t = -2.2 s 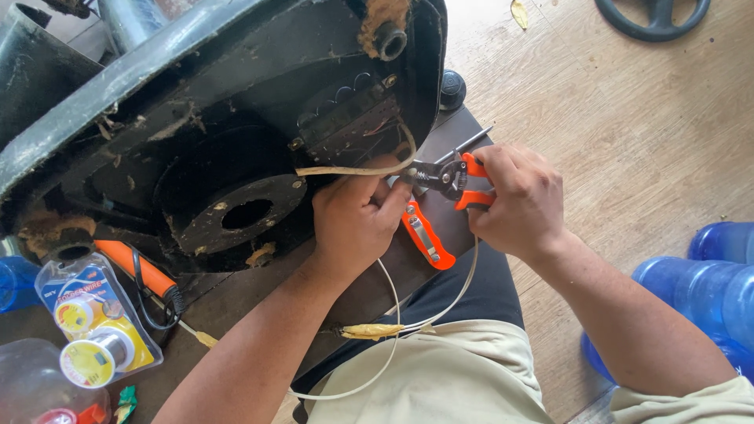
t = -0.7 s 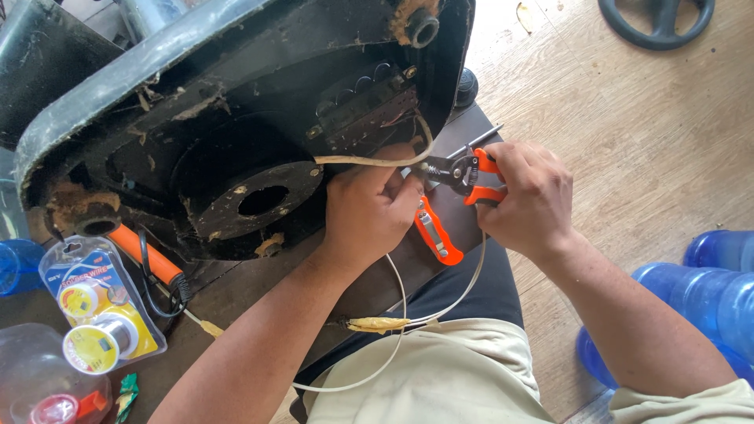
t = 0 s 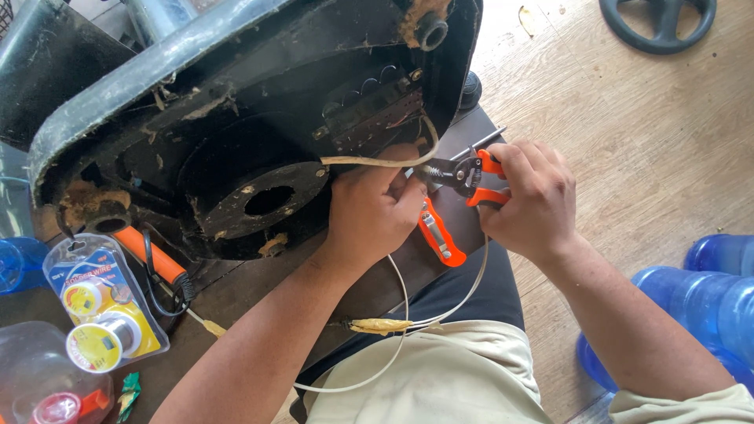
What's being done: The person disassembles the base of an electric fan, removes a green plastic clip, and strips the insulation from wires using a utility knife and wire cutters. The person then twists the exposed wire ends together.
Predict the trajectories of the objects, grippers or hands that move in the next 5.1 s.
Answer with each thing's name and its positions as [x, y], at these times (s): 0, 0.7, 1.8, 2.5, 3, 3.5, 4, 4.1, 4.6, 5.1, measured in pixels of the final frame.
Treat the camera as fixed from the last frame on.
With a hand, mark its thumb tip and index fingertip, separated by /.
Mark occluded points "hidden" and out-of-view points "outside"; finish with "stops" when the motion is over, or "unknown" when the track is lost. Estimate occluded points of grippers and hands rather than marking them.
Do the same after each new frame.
orange-handled wire stripper: [471, 177] [473, 175] [532, 186] [513, 255] [502, 202] [436, 233] [417, 264] [416, 263] [398, 276] [222, 391]
left hand: [419, 180]/[421, 155] [419, 175]/[419, 151] [417, 174]/[419, 157] [413, 176]/[415, 155] [414, 186]/[413, 175] [383, 221]/[391, 187] [357, 285]/[355, 258] [350, 280]/[343, 258] [245, 312]/[224, 289] [235, 406]/[242, 383]
right hand: [496, 189]/[492, 158] [491, 183]/[490, 159] [531, 216]/[522, 195] [552, 331]/[521, 304] [523, 231]/[524, 204] [474, 255]/[460, 216] [459, 288]/[426, 234] [457, 290]/[432, 235] [418, 330]/[427, 253] outside/[249, 367]

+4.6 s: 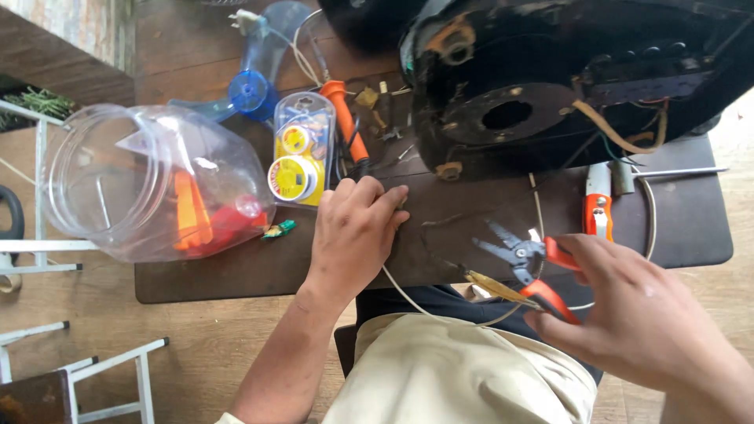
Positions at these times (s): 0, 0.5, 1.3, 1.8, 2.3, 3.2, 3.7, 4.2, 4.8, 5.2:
orange-handled wire stripper: [533, 259] [368, 262] [324, 244] [324, 230] stops
orange utility knife: [598, 212] [598, 212] [598, 212] [598, 212] [598, 212] [598, 212] [606, 207] [607, 230] [543, 294] [545, 237]
white cord with yellow-taped splice: [495, 287] [495, 287] [493, 291] [504, 275] [530, 261] [501, 252] [480, 267] [500, 287] [489, 270] [506, 238]
left hand: [406, 215]/[404, 187] [371, 279]/[376, 268] [318, 238]/[299, 221] [433, 256]/[438, 245] [498, 253]/[477, 251] [379, 217]/[457, 186] [359, 226]/[445, 194] [453, 257]/[429, 259] [474, 240]/[472, 232] [458, 240]/[483, 235]
right hand: [537, 312]/[572, 253] [389, 350]/[404, 253] [461, 289]/[463, 267] [617, 260]/[635, 263] [526, 269]/[539, 252] [621, 273]/[635, 199] [600, 219]/[623, 181] [619, 256]/[625, 217] [513, 299]/[530, 239] [529, 245]/[545, 189]

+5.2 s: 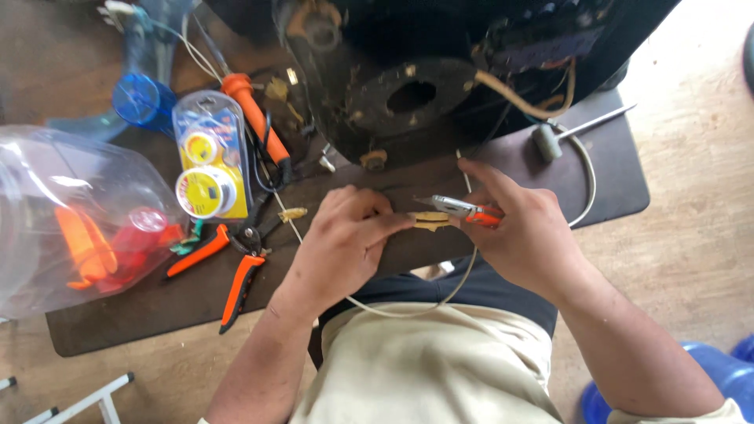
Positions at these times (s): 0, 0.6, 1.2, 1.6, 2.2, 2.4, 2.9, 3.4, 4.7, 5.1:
orange utility knife: [471, 212] [468, 210] [446, 232] [432, 227] [438, 226] [439, 227] [452, 235] [451, 224] [476, 224] [492, 226]
white cord with yellow-taped splice: [430, 220] [421, 225] [415, 229] [418, 229] [422, 228] [422, 228] [428, 231] [437, 228] stops
left hand: [387, 229]/[409, 220] [403, 242]/[398, 222] [398, 234]/[394, 219] [398, 233]/[396, 220] [393, 227]/[393, 225] [391, 228]/[392, 224] [393, 231]/[397, 225] [417, 222]/[417, 218] stops
right hand: [458, 223]/[465, 163] [450, 226]/[444, 181] [452, 248]/[442, 220] [447, 242]/[443, 220] [463, 249]/[453, 221] [469, 250]/[457, 221] [470, 245]/[466, 228] [470, 237]/[478, 225] [488, 240]/[500, 230] [505, 237]/[508, 226]

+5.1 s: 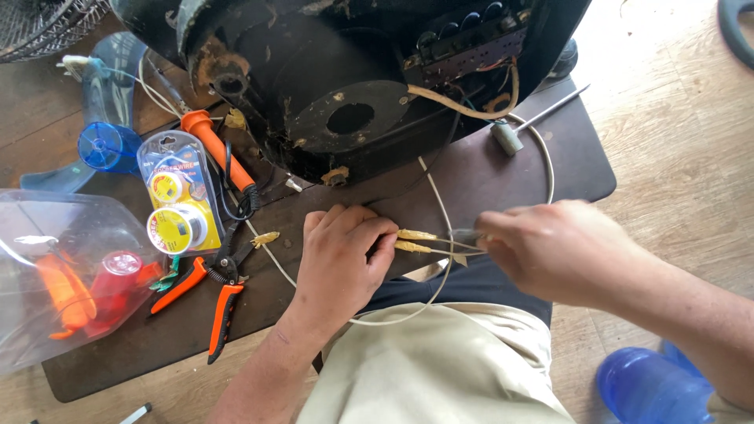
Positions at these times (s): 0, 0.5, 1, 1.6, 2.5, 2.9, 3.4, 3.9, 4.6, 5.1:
orange utility knife: [469, 237] [512, 162] [512, 162] [512, 162] [512, 162] [512, 162] [512, 162] [512, 162] [512, 162] [452, 172]
white cord with yellow-taped splice: [413, 240] [421, 243] [405, 214] [397, 204] [386, 202] [385, 205] [390, 198] [379, 203] [389, 220] [384, 251]
left hand: [392, 236]/[393, 230] [400, 242]/[403, 228] [420, 238]/[402, 205] [407, 214]/[412, 203] [403, 216]/[406, 201] [403, 218]/[406, 206] [399, 212]/[391, 187] [404, 211]/[405, 200] [402, 221]/[404, 215] [360, 256]/[361, 238]
right hand: [483, 246]/[487, 234] [440, 248]/[443, 227] [429, 237]/[432, 211] [423, 213]/[417, 214] [413, 238]/[415, 199] [413, 225]/[428, 178] [423, 213]/[421, 198] [407, 228]/[398, 191] [422, 218]/[406, 176] [488, 191]/[465, 162]

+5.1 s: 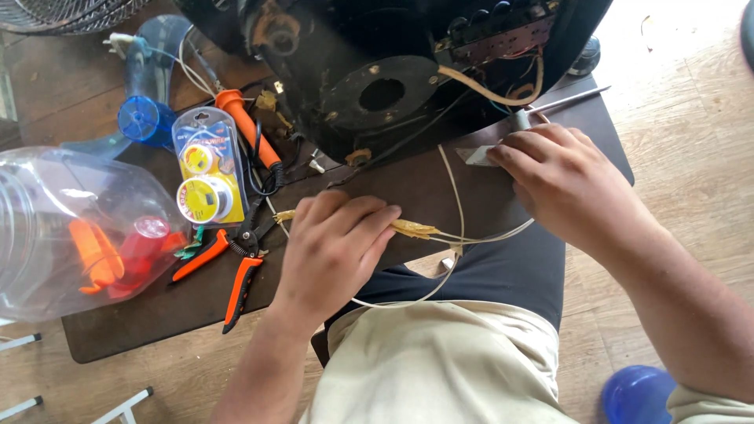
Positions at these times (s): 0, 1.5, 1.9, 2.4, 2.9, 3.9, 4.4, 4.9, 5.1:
orange utility knife: [483, 155] [427, 225] [434, 225] [483, 193] [531, 163] stops
white cord with yellow-taped splice: [412, 228] [415, 232] [413, 232] [421, 231] [429, 234] [441, 231] stops
left hand: [388, 233]/[391, 213] [392, 232]/[392, 230] [393, 233]/[393, 230] [395, 232]/[397, 224] [419, 237]/[413, 225] [425, 232]/[420, 229] [422, 226]/[424, 220] [433, 229]/[423, 225] [443, 232]/[416, 239]
right hand: [517, 178]/[496, 147] [446, 240]/[442, 220] [455, 241]/[449, 221] [475, 225]/[470, 207] [444, 249]/[446, 230] [444, 246]/[452, 234] [438, 243]/[446, 229] [442, 241]/[455, 240] [443, 240]/[447, 236]

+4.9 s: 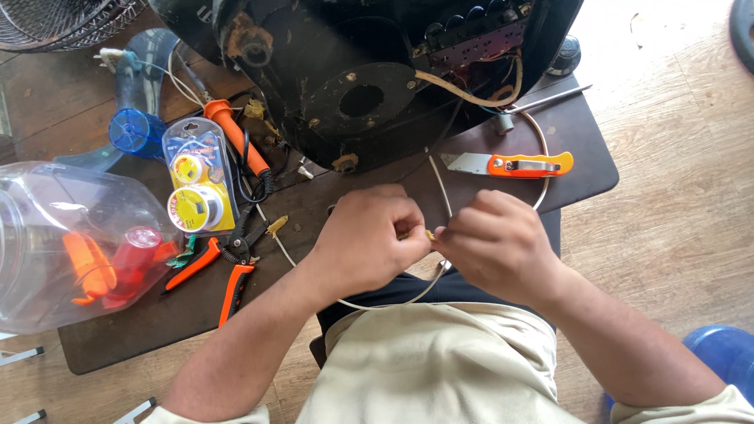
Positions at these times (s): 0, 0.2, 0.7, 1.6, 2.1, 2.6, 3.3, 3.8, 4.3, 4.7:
white cord with yellow-taped splice: [430, 236] [432, 237] [429, 226] [421, 231] [421, 224] [426, 227] [427, 219] [421, 217] [431, 213] [425, 226]
left hand: [424, 233]/[414, 229] [435, 235]/[409, 243] [416, 217]/[405, 220] [408, 255]/[414, 243] [424, 247]/[429, 231] [412, 227]/[414, 224] [425, 242]/[431, 224] [411, 238]/[414, 234] [420, 221]/[423, 209] [414, 230]/[410, 225]
right hand: [433, 244]/[445, 243] [434, 243]/[437, 239] [435, 239]/[438, 233] [436, 248]/[443, 232] [445, 237]/[444, 229] [443, 238]/[443, 231] [444, 230]/[447, 228] [448, 216]/[452, 222] [443, 215]/[449, 222] [439, 234]/[437, 228]

